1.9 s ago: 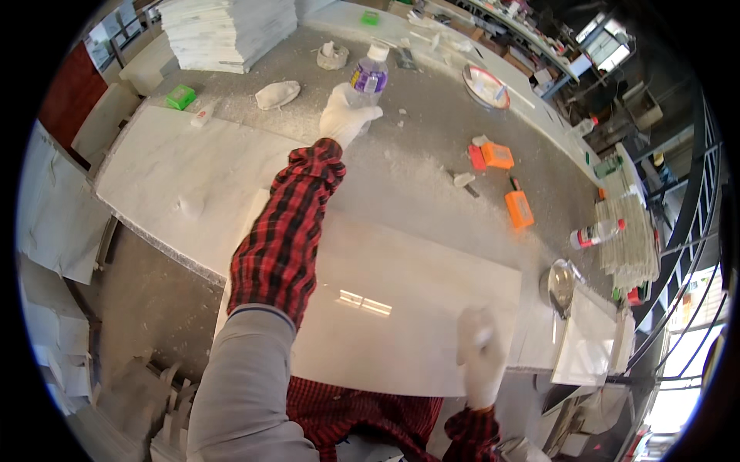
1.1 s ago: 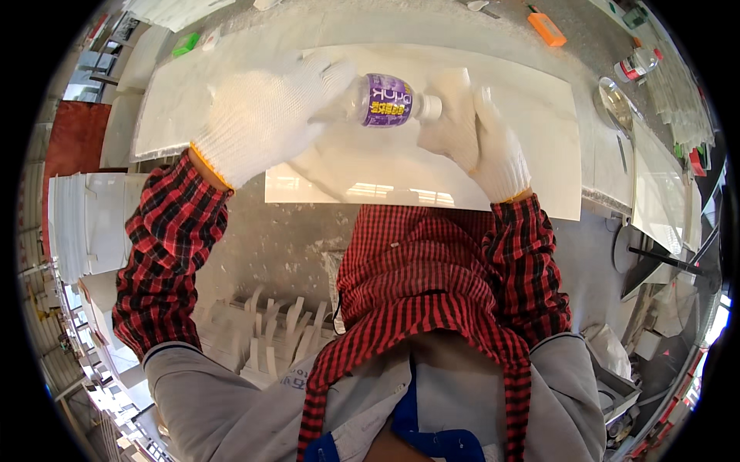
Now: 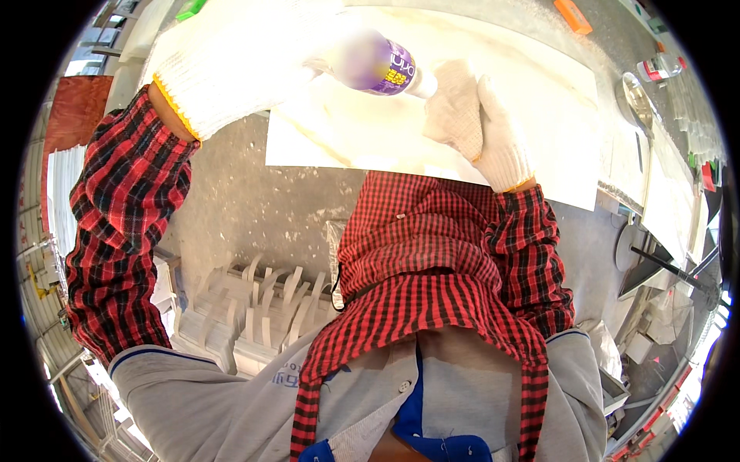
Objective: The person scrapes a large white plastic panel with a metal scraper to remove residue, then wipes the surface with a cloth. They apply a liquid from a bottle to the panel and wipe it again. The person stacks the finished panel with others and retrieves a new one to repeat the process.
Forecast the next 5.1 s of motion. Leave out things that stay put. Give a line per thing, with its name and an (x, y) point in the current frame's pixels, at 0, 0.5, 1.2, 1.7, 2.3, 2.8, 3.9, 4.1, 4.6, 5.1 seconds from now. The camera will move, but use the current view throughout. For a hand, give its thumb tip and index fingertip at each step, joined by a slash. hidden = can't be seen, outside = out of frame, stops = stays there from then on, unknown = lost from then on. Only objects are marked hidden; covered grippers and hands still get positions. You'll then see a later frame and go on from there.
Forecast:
clear plastic bottle with purple label: (358, 60) (369, 69) (372, 54) (211, 175) (247, 173) (247, 178) (245, 181) (240, 187) (247, 184) (249, 183)
off-white wiping cloth: (454, 110) (457, 113) (464, 112) (378, 149) (503, 141) (391, 117) (394, 154) (293, 138) (599, 171) (342, 36)
left hand: (319, 41)/(326, 28) (332, 46)/(341, 31) (321, 53)/(335, 18) (222, 175)/(214, 171) (264, 181)/(245, 170) (259, 183)/(251, 172) (259, 190)/(252, 178) (252, 196)/(248, 179) (262, 191)/(265, 172) (262, 193)/(262, 174)
right hand: (490, 80)/(452, 78) (492, 83)/(454, 83) (498, 85)/(470, 82) (397, 169)/(381, 138) (493, 150)/(485, 121) (386, 140)/(375, 116) (392, 181)/(376, 150) (317, 168)/(289, 157) (594, 169)/(600, 149) (324, 72)/(309, 53)

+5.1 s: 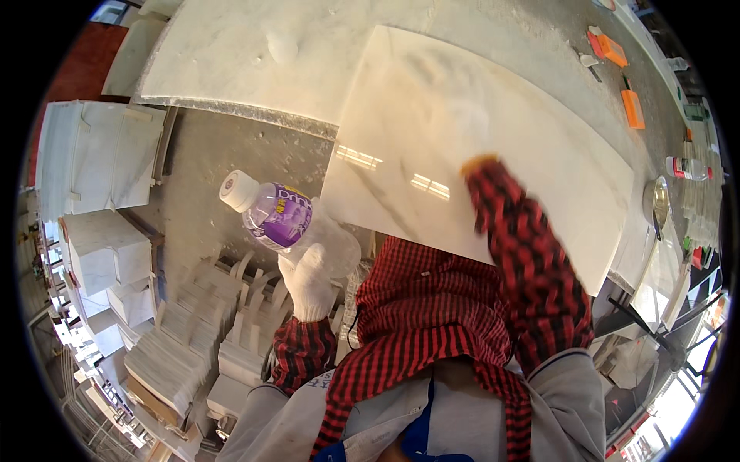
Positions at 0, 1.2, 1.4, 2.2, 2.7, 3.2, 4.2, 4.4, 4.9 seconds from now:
clear plastic bottle with purple label: (295, 226) (256, 212) (319, 58) outside outside outside outside stops
off-white wiping cloth: (437, 83) (467, 74) (598, 163) (540, 165) (600, 231) (593, 273) (523, 265) (521, 273) (337, 173)
left hand: (318, 251)/(305, 213) (286, 222)/(252, 192) (307, 91)/(293, 68) outside (388, 0)/outside outside (351, 0)/outside (316, 65)/(303, 43) (245, 149)/(263, 139)
right hand: (404, 118)/(392, 88) (456, 80)/(461, 61) (587, 151)/(593, 138) (505, 179)/(503, 146) (597, 234)/(608, 215) (587, 268)/(596, 253) (529, 286)/(532, 268) (511, 296)/(513, 281) (320, 205)/(308, 190)

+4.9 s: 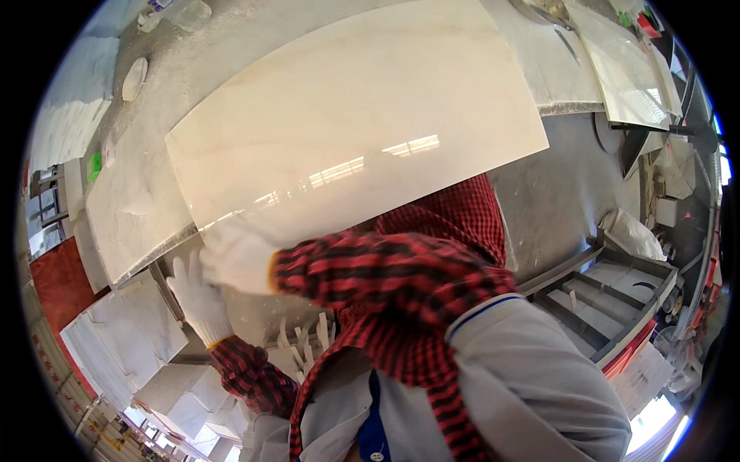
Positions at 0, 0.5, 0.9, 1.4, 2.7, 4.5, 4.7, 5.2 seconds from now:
off-white wiping cloth: (222, 245) (251, 215) hidden hidden hidden outside stops
left hand: (169, 275)/(183, 256) (190, 290)/(203, 272) (204, 262)/(223, 251) (205, 238)/(216, 230) (232, 254)/(236, 247) (208, 239)/(222, 235) (210, 243)/(227, 239) (237, 266)/(252, 252)
right hand: (226, 274)/(215, 270) (245, 247)/(240, 245) outside (547, 131)/(530, 134) (525, 174)/(502, 164) (546, 147)/(521, 135) (558, 131)/(525, 125) (553, 128)/(528, 123)

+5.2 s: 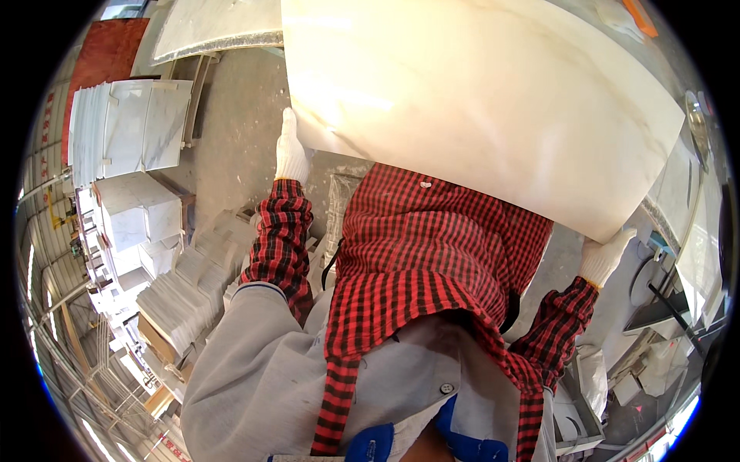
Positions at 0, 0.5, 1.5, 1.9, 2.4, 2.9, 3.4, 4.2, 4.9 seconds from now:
large glossy white marbled panel: (476, 98) (479, 109) (495, 95) (455, 92) (455, 90) (476, 68) (496, 71) (504, 68) (510, 77)
left hand: (283, 111)/(305, 111) (268, 114)/(275, 119) (237, 84)/(240, 93) (238, 84)/(246, 90) (239, 85)/(247, 90) (257, 84)/(265, 87) (280, 83)/(292, 88) (292, 86)/(313, 93) (282, 95)/(301, 103)
right hand: (634, 231)/(617, 210) (636, 238)/(616, 220) (636, 226)/(620, 214) (663, 237)/(656, 228) (568, 154)/(617, 135) (661, 194)/(671, 187) (673, 156)/(668, 158) (690, 169)/(677, 195) (689, 180)/(671, 190)

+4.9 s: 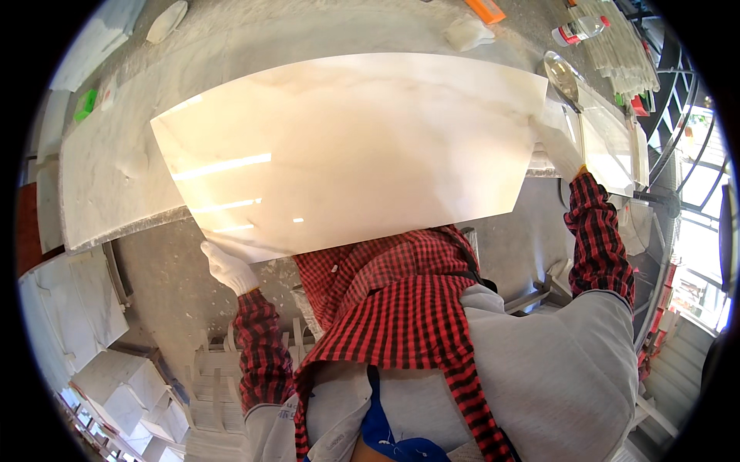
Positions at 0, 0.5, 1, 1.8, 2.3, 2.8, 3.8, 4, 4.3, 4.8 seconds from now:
large glossy white marbled panel: (353, 148) (376, 151) (371, 176) (148, 219) (73, 348) (78, 345) (61, 295) (60, 293) (56, 270) (39, 227)
left hand: (203, 244)/(215, 238) (203, 232)/(201, 231) (202, 231)/(214, 239) (126, 362)/(144, 334) (139, 417)/(145, 392) (146, 425)/(153, 410) (106, 378)/(113, 367) (100, 370)/(106, 360) (88, 351)/(96, 342) (54, 304)/(62, 297)
right hand: (532, 118)/(522, 129) (533, 129)/(515, 131) (537, 142)/(520, 140) outside unknown

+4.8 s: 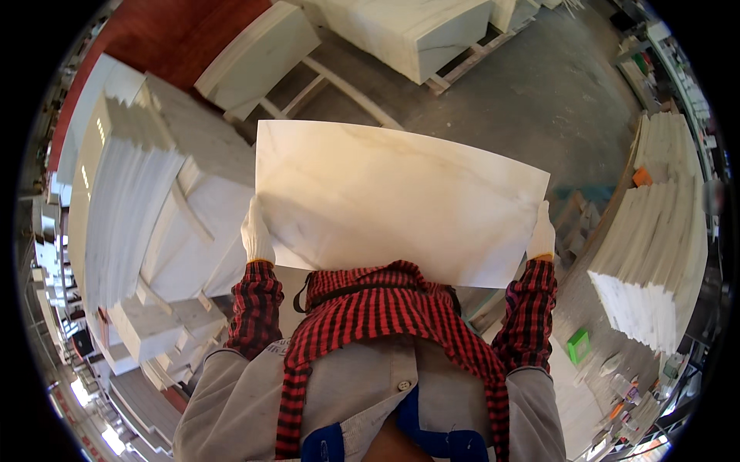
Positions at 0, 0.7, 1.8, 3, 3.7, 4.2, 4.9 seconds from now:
large glossy white marbled panel: (395, 202) (461, 117) (483, 87) (472, 94) (464, 82) (453, 74) (452, 72)
left hand: (253, 198)/(266, 199) (328, 71)/(340, 85) (363, 127)/(373, 122) (402, 105)/(402, 96) (392, 110)/(389, 103) (390, 99)/(393, 96) (406, 108)/(409, 111)
right hand: (547, 200)/(524, 203) (597, 140)/(580, 146) (547, 44)/(542, 38) (522, 35)/(519, 23) (512, 28)/(510, 29) (506, 32)/(500, 29) (493, 56)/(495, 54)

